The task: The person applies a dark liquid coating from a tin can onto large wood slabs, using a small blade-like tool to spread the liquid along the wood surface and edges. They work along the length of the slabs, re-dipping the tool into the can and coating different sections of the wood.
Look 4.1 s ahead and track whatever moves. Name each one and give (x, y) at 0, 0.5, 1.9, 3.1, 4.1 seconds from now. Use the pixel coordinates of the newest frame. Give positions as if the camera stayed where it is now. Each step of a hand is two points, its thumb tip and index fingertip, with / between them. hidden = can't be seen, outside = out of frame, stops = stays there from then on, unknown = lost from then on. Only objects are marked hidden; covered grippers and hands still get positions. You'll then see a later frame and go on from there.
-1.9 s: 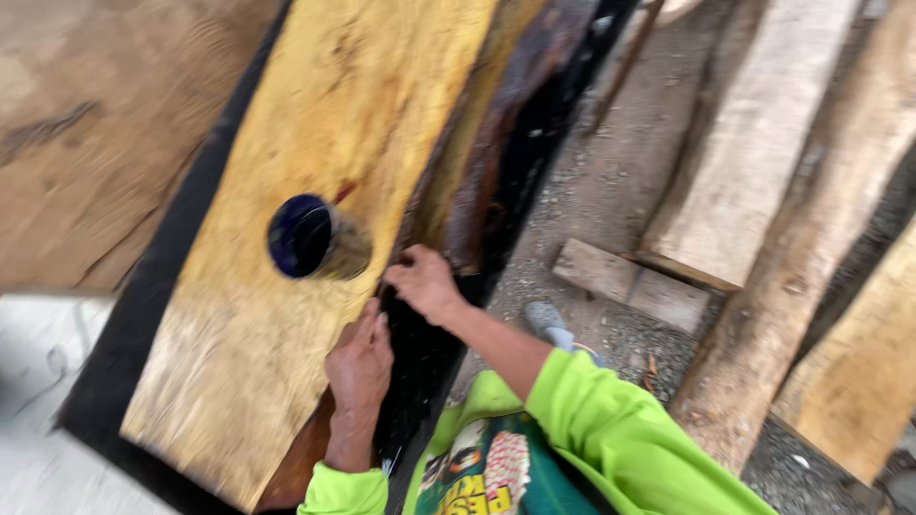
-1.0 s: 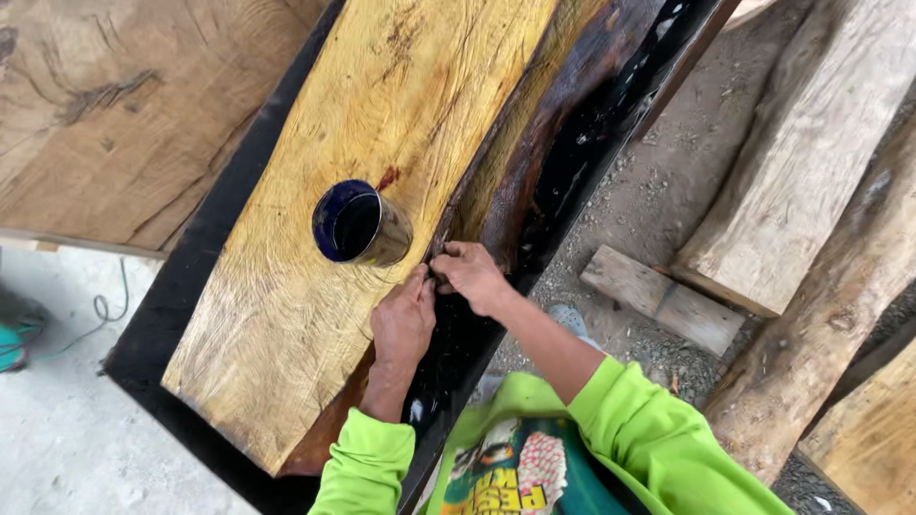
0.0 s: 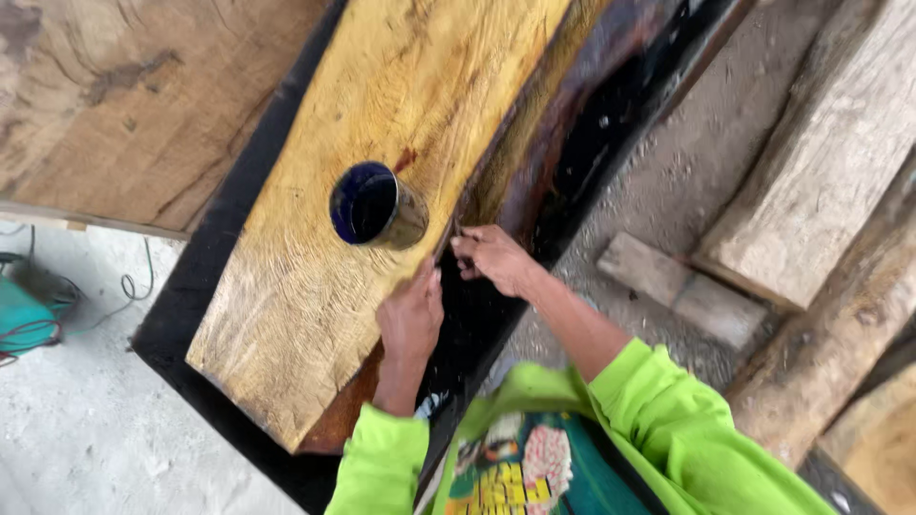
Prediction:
small thin metal blade tool: (442, 243) (448, 235) (440, 249) (443, 236) (452, 213)
left hand: (440, 270)/(433, 251) (442, 263)/(436, 248) (435, 291)/(427, 272) (443, 257)/(440, 239) (445, 251)/(438, 235)
right hand: (452, 242)/(452, 253) (462, 240)/(462, 251) (453, 235)/(450, 234) (466, 238)/(461, 241) (470, 236)/(465, 242)

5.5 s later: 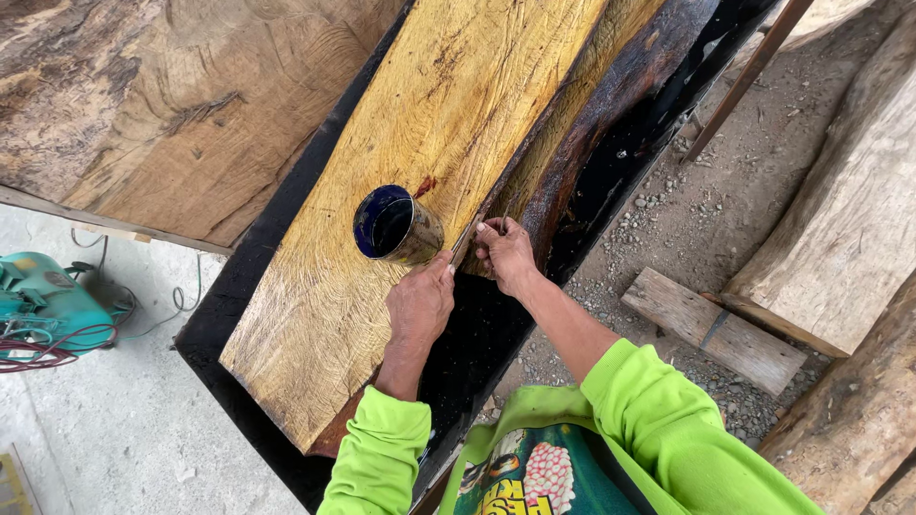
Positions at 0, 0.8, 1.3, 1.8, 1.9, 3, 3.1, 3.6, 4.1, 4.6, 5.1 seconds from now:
small thin metal blade tool: (462, 240) (468, 235) (472, 227) (456, 223) (452, 217) hidden hidden hidden (450, 274) (457, 262) (466, 272)
bunch of bark strips: hidden (502, 225) (499, 226) (490, 224) (492, 221) (494, 226) (493, 224) (498, 225) (498, 255) (506, 250) (539, 239)
left hand: (450, 272)/(447, 251) (453, 263)/(452, 255) (454, 213)/(453, 214) (439, 216)/(441, 220) (432, 214)/(434, 221) (450, 229)/(451, 229) (447, 229)/(448, 232) (463, 266)/(462, 267) (438, 295)/(439, 294) (439, 300)/(438, 302) (464, 310)/(459, 287)
right hand: (477, 225)/(482, 228) (486, 225)/(480, 238) (483, 229)/(476, 241) (477, 225)/(469, 239) (476, 227)/(467, 238) (475, 230)/(472, 239) (474, 232)/(476, 239) (487, 237)/(491, 240) (493, 251)/(505, 247) (491, 244)/(499, 244) (524, 211)/(524, 214)

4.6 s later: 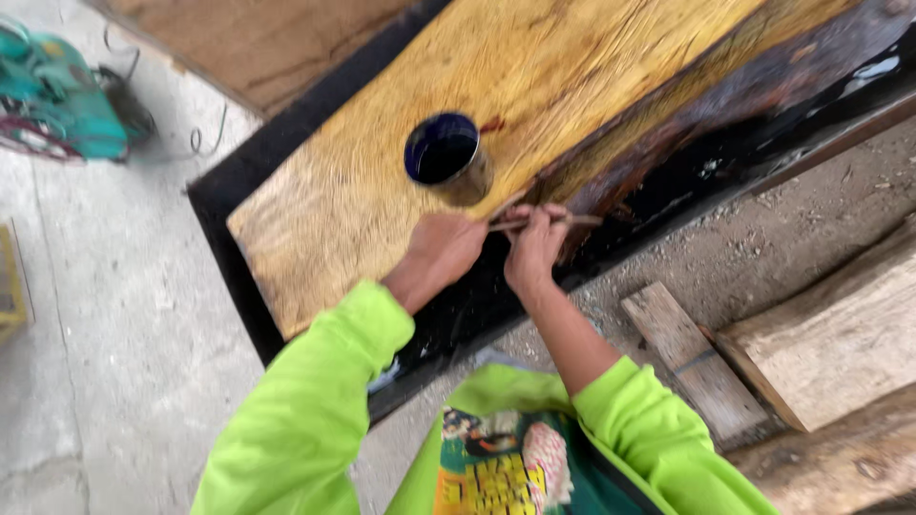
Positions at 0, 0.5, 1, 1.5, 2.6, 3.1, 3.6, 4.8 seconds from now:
small thin metal blade tool: (497, 217) (503, 231) (512, 214) hidden (582, 160) (608, 130) (602, 144) (637, 125)
bunch of bark strips: (548, 222) (587, 223) (582, 205) (588, 198) (606, 201) (649, 209) (657, 207) (754, 228)
left hand: (464, 249)/(463, 249) (486, 268)/(490, 243) (515, 239)/(515, 216) (530, 222)/(533, 201) (564, 181)/(568, 163) (591, 148)/(597, 134) (577, 177)/(579, 159) (620, 152)/(622, 132)
right hand: (535, 209)/(543, 212) (585, 188)/(583, 191) (569, 155)/(572, 170) (568, 158)/(573, 171) (582, 179)/(576, 190) (628, 195)/(616, 202) (639, 198)/(626, 208) (752, 238)/(731, 252)

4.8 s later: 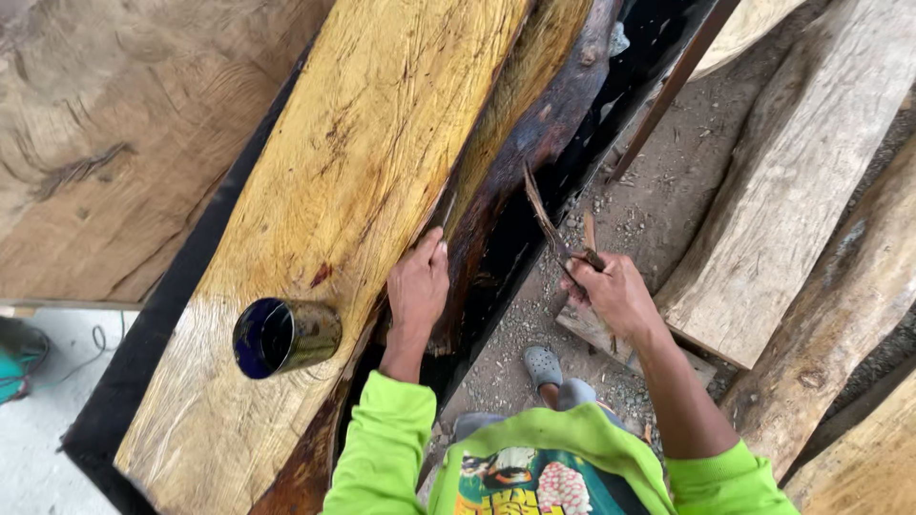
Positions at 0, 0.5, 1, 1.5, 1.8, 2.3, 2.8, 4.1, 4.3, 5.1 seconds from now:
metal tin can with dark blue interior: (286, 338) (286, 338) (286, 338) (286, 338) (286, 338) (286, 338) (286, 338) (320, 412) (327, 388) (392, 272)
small thin metal blade tool: (445, 217) (512, 244) (526, 233) (407, 304) (380, 361) (250, 403) (271, 338) (341, 384) (356, 378) (411, 245)
bunch of bark strips: (575, 260) (701, 363) hidden hidden hidden hidden hidden hidden hidden hidden
left hand: (442, 245)/(438, 226) (502, 269)/(502, 249) (507, 260)/(505, 241) (413, 314)/(406, 292) (391, 374)/(373, 351) (274, 415)/(259, 406) (280, 359)/(265, 343) (332, 418)/(314, 403) (342, 410)/(323, 400) (397, 279)/(375, 271)
right hand: (577, 270)/(570, 286) (709, 358)/(713, 354) (870, 398)/(872, 400) (608, 279)/(623, 254) (446, 260)/(445, 247) (357, 313)/(356, 316) (373, 330)/(376, 284) (375, 259)/(357, 295) (386, 238)/(393, 268) (426, 188)/(409, 201)

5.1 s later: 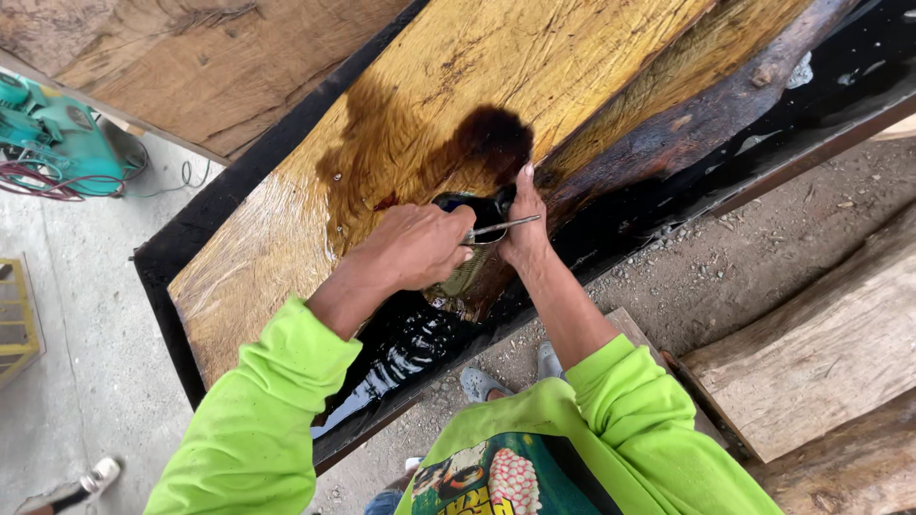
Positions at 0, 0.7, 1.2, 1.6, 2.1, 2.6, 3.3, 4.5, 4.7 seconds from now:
metal tin can with dark blue interior: (465, 250) (473, 253) (489, 227) (447, 287) (544, 198) (638, 104) (629, 82) (577, 147) (535, 191)
small thin metal blade tool: (494, 227) (521, 215) (496, 215) (463, 260) (588, 149) (693, 50) (702, 16) (633, 99) (583, 153)
left hand: (466, 256)/(447, 239) (490, 240)/(471, 221) (482, 247)/(467, 225) (450, 288)/(442, 262) (565, 177)/(542, 164) (659, 80)/(633, 66) (658, 54)/(631, 48) (606, 120)/(576, 113) (558, 170)/(534, 156)
right hand: (530, 166)/(506, 171) (510, 186)/(562, 142) (532, 205)/(539, 172) (524, 225)/(524, 204) (663, 96)/(622, 91) (705, 60)/(666, 55) (703, 72)/(653, 61) (691, 69)/(669, 54) (652, 95)/(642, 79)

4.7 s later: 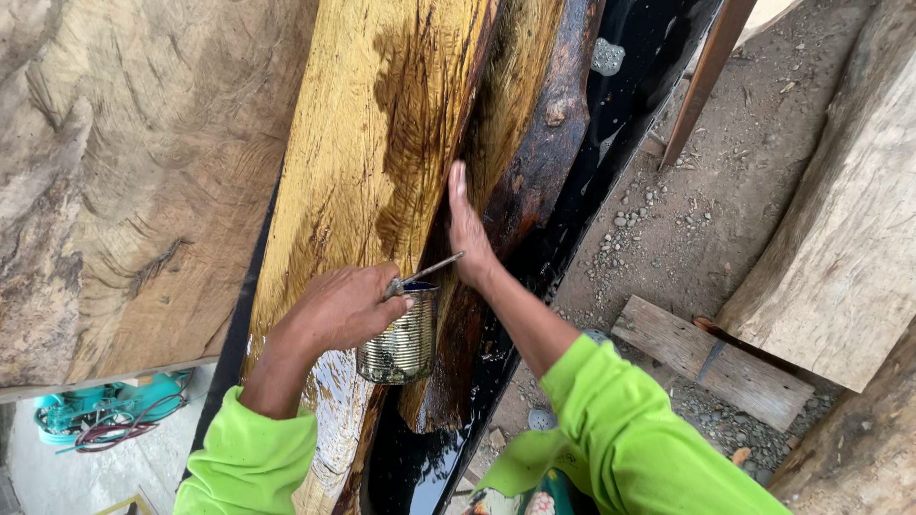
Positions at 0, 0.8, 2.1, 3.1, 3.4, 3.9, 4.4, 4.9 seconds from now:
metal tin can with dark blue interior: (396, 332) (389, 507) (392, 449) (425, 233) (427, 232) (418, 235) (425, 213) (403, 260)
small thin metal blade tool: (424, 273) (409, 509) (396, 448) (440, 204) (447, 184) (430, 207) (441, 162) (398, 254)
left hand: (408, 302)/(384, 300) outside (388, 474)/(374, 466) (419, 240)/(403, 226) (426, 215)/(404, 214) (413, 242)/(399, 224) (422, 196)/(397, 197) (395, 281)/(376, 272)
right hand: (462, 184)/(463, 159) (470, 217)/(482, 195) (462, 207)/(473, 184) (483, 122)/(488, 106) (494, 67)/(472, 80) (466, 140)/(473, 108) (503, 127)/(461, 125) (464, 137)/(464, 131)

